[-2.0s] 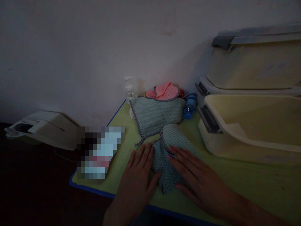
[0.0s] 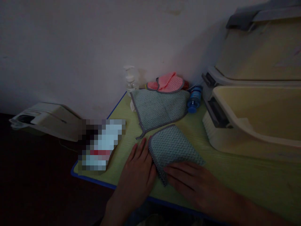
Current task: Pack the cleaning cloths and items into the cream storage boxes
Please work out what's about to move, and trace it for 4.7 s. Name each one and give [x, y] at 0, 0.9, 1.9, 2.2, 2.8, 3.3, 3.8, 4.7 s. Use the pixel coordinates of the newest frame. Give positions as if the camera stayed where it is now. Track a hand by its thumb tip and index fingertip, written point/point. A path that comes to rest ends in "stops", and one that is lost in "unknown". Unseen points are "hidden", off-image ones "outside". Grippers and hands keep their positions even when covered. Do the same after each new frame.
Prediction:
left hand: [153, 163]/[158, 146] [152, 163]/[161, 145] [181, 160]/[176, 137] [182, 164]/[176, 137] [176, 166]/[176, 136] [177, 173]/[177, 137] [179, 175]/[175, 137] [171, 169]/[170, 165]
right hand: [175, 180]/[166, 178] [172, 186]/[167, 181] [177, 161]/[168, 139] [178, 160]/[170, 138] [185, 147]/[174, 137] [177, 153]/[173, 132] [182, 158]/[176, 134] [193, 165]/[179, 161]

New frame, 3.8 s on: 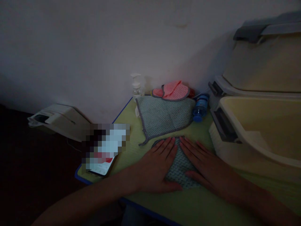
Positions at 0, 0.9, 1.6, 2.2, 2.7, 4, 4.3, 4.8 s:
left hand: [182, 189]/[178, 147] [173, 181]/[172, 176] [168, 177]/[173, 170] [167, 152]/[169, 155] [166, 151]/[166, 152] [167, 147]/[167, 147] [173, 156]/[173, 155] [170, 155]/[173, 156]
right hand: [185, 170]/[179, 144] [197, 180]/[182, 173] [204, 166]/[189, 162] [199, 162]/[189, 150] [195, 160]/[187, 149] [196, 157]/[190, 159] [193, 159]/[186, 162] [202, 163]/[186, 160]

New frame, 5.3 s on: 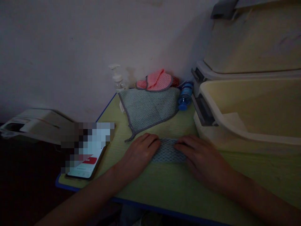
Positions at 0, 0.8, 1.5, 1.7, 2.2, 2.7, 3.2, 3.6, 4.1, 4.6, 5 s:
gray-green cloth with checkered trim: [167, 151] [165, 151] [164, 150] [165, 149] [164, 143] [165, 144] [165, 144] [169, 155] [169, 155] [165, 145] [165, 141]
left hand: [155, 145]/[159, 145] [164, 160]/[164, 138] [159, 161]/[161, 138] [152, 157]/[160, 139] [154, 140]/[149, 142] [158, 146]/[154, 147] [159, 153]/[153, 152] [157, 162]/[152, 149] [155, 164]/[151, 148] [158, 151]/[154, 154] [157, 150]/[149, 150]
right hand: [185, 152]/[175, 151] [166, 162]/[162, 138] [181, 155]/[165, 141] [183, 151]/[167, 142] [180, 137]/[183, 143] [176, 141]/[179, 140] [178, 140]/[181, 142] [192, 177]/[170, 144] [183, 172]/[171, 143] [176, 152]/[174, 138] [180, 143]/[177, 141]

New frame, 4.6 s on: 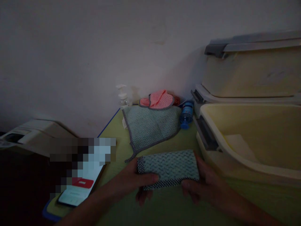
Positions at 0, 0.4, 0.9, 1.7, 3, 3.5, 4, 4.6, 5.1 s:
gray-green cloth with checkered trim: [168, 169] [168, 165] [169, 168] [174, 167] [174, 174] [176, 170] [184, 176] hidden outside
left hand: [161, 178]/[156, 180] [160, 175]/[150, 174] [159, 174]/[148, 167] [155, 167]/[151, 162] [154, 154]/[149, 165] [161, 169]/[157, 161] [169, 193]/[164, 175] [161, 183]/[158, 168] [163, 169]/[158, 164]
right hand: [180, 179]/[177, 161] [184, 168]/[180, 165] [187, 170]/[182, 170] [188, 169]/[190, 177] [187, 163]/[188, 179] [183, 174]/[184, 168] [176, 192]/[169, 177] outside/[281, 164] outside/[291, 117]

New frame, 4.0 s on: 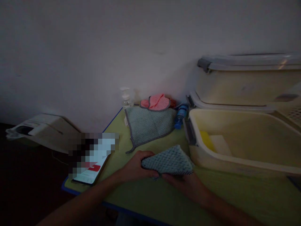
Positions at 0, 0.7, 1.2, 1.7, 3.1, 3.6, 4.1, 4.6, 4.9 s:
gray-green cloth with checkered trim: [169, 162] [233, 162] [263, 132] [266, 150] [245, 155] [244, 152] [237, 147] stops
left hand: [159, 176]/[156, 164] [153, 169]/[153, 159] [155, 159]/[152, 156] [154, 157]/[151, 156] [154, 154]/[152, 158] [156, 154]/[153, 159] [158, 157]/[154, 161] [157, 159]/[155, 162] [157, 160]/[155, 161]
right hand: [163, 174]/[159, 164] [239, 173]/[219, 150] [268, 132]/[257, 123] [258, 137]/[245, 139] [256, 165]/[229, 146] [251, 166]/[225, 157] unknown

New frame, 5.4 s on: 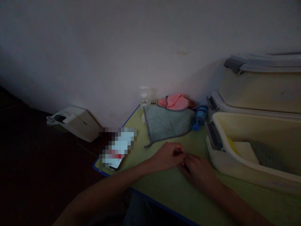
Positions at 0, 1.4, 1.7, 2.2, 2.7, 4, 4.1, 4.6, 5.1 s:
small blue detergent bottle: [199, 117] [199, 117] [199, 117] [189, 131] [177, 144] [172, 154] [176, 151] [188, 137] [180, 145]
left hand: [183, 156]/[184, 157] [193, 129]/[193, 125] [200, 128]/[194, 128] [179, 143]/[173, 141] [152, 152]/[157, 149] [170, 154]/[175, 144] [177, 154]/[182, 142] [198, 149]/[194, 138] [181, 124]/[185, 124]
right hand: [181, 161]/[181, 164] [181, 164]/[180, 164] [181, 164]/[180, 164] [181, 163]/[182, 167] [188, 156]/[183, 152] [175, 158]/[178, 144] [182, 154]/[183, 142] [177, 152]/[184, 135] [180, 155]/[179, 142]

